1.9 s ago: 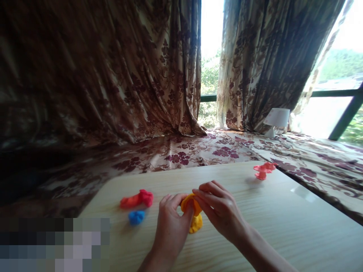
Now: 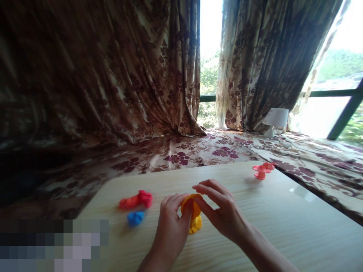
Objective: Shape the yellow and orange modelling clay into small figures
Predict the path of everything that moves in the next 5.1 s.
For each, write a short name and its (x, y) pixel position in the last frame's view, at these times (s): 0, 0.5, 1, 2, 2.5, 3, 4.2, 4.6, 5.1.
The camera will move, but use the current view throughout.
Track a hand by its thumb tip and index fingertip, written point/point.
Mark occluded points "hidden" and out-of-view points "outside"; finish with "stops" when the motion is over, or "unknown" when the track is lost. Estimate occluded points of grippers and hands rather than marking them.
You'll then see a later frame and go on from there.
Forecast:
left hand: (191, 200)/(194, 197) (186, 200)/(187, 192) (185, 200)/(190, 195) (185, 205)/(190, 196) (188, 201)/(192, 197) (189, 200)/(191, 195) (189, 199)/(190, 195) (189, 200)/(190, 196) (189, 200)/(188, 198)
right hand: (197, 197)/(189, 191) (196, 197)/(188, 194) (194, 197)/(192, 198) (199, 200)/(192, 199) (196, 198)/(189, 199) (196, 199)/(190, 203) (197, 195)/(191, 197) stops

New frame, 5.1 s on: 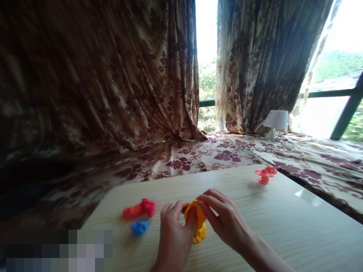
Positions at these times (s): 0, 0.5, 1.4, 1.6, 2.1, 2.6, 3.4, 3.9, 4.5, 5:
left hand: (193, 208)/(192, 206) (195, 209)/(196, 205) (192, 207)/(192, 203) (192, 208)/(193, 207) (196, 211)/(200, 208) (191, 207)/(195, 203) (195, 210)/(198, 208) (193, 209)/(193, 208) (195, 209)/(196, 204) (196, 210)/(197, 211)

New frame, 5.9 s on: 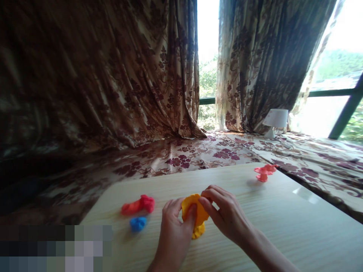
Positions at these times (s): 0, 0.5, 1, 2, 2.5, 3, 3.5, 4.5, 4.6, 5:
flattened yellow clay piece: (195, 209) (195, 207) (194, 205) (195, 208) (196, 206) (196, 205) (192, 205) (193, 203) (190, 203) (187, 203)
left hand: (194, 204)/(195, 201) (194, 205)/(195, 199) (194, 204)/(195, 197) (195, 205)/(194, 200) (194, 205)/(192, 199) (185, 208)/(186, 193) (190, 208)/(196, 197) (191, 205)/(194, 195) (188, 205)/(193, 194) (184, 205)/(190, 192)
right hand: (201, 198)/(204, 206) (199, 202)/(204, 209) (201, 199)/(206, 211) (200, 200)/(206, 210) (201, 200)/(201, 201) (208, 203)/(205, 204) (200, 204)/(194, 201) (202, 202)/(191, 195) (201, 203)/(191, 199) (199, 205)/(189, 205)

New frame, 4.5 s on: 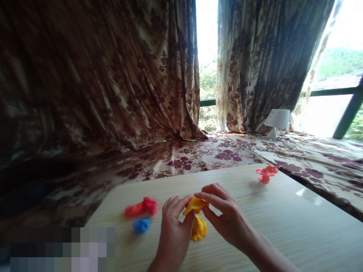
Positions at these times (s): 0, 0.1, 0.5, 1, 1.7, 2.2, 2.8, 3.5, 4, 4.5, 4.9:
left hand: (193, 207)/(196, 197) (190, 207)/(195, 196) (186, 207)/(192, 194) (187, 206)/(192, 194) (188, 204)/(192, 193) (192, 205)/(193, 194) (191, 203)/(192, 193) (196, 205)/(195, 200) (194, 204)/(195, 199) (196, 205)/(198, 204) (144, 235)/(147, 210)
right hand: (203, 204)/(193, 197) (202, 205)/(193, 201) (201, 207)/(191, 207) (202, 205)/(195, 204) (202, 205)/(196, 204) (202, 204)/(195, 202) (202, 204)/(195, 200) (202, 205)/(196, 205) (203, 203)/(197, 204) (202, 203)/(198, 207) (206, 199)/(203, 200)

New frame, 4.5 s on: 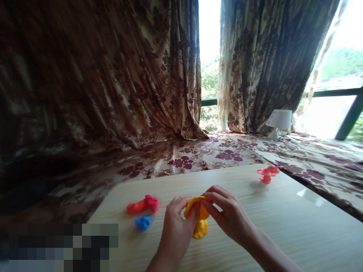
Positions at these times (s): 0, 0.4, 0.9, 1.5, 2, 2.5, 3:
flattened yellow clay piece: (197, 208) (201, 204) (199, 207) (198, 211) (201, 216) (198, 211) (197, 212)
left hand: (198, 203)/(200, 202) (147, 232)/(150, 207) outside/(77, 242) (194, 206)/(202, 204) (200, 210)/(202, 211) (195, 207)/(198, 203) (195, 213)/(199, 203)
right hand: (204, 201)/(200, 205) (208, 197)/(204, 198) (206, 201)/(203, 203) (205, 200)/(202, 206) (204, 202)/(204, 204) (205, 203)/(208, 210) (204, 210)/(204, 209)

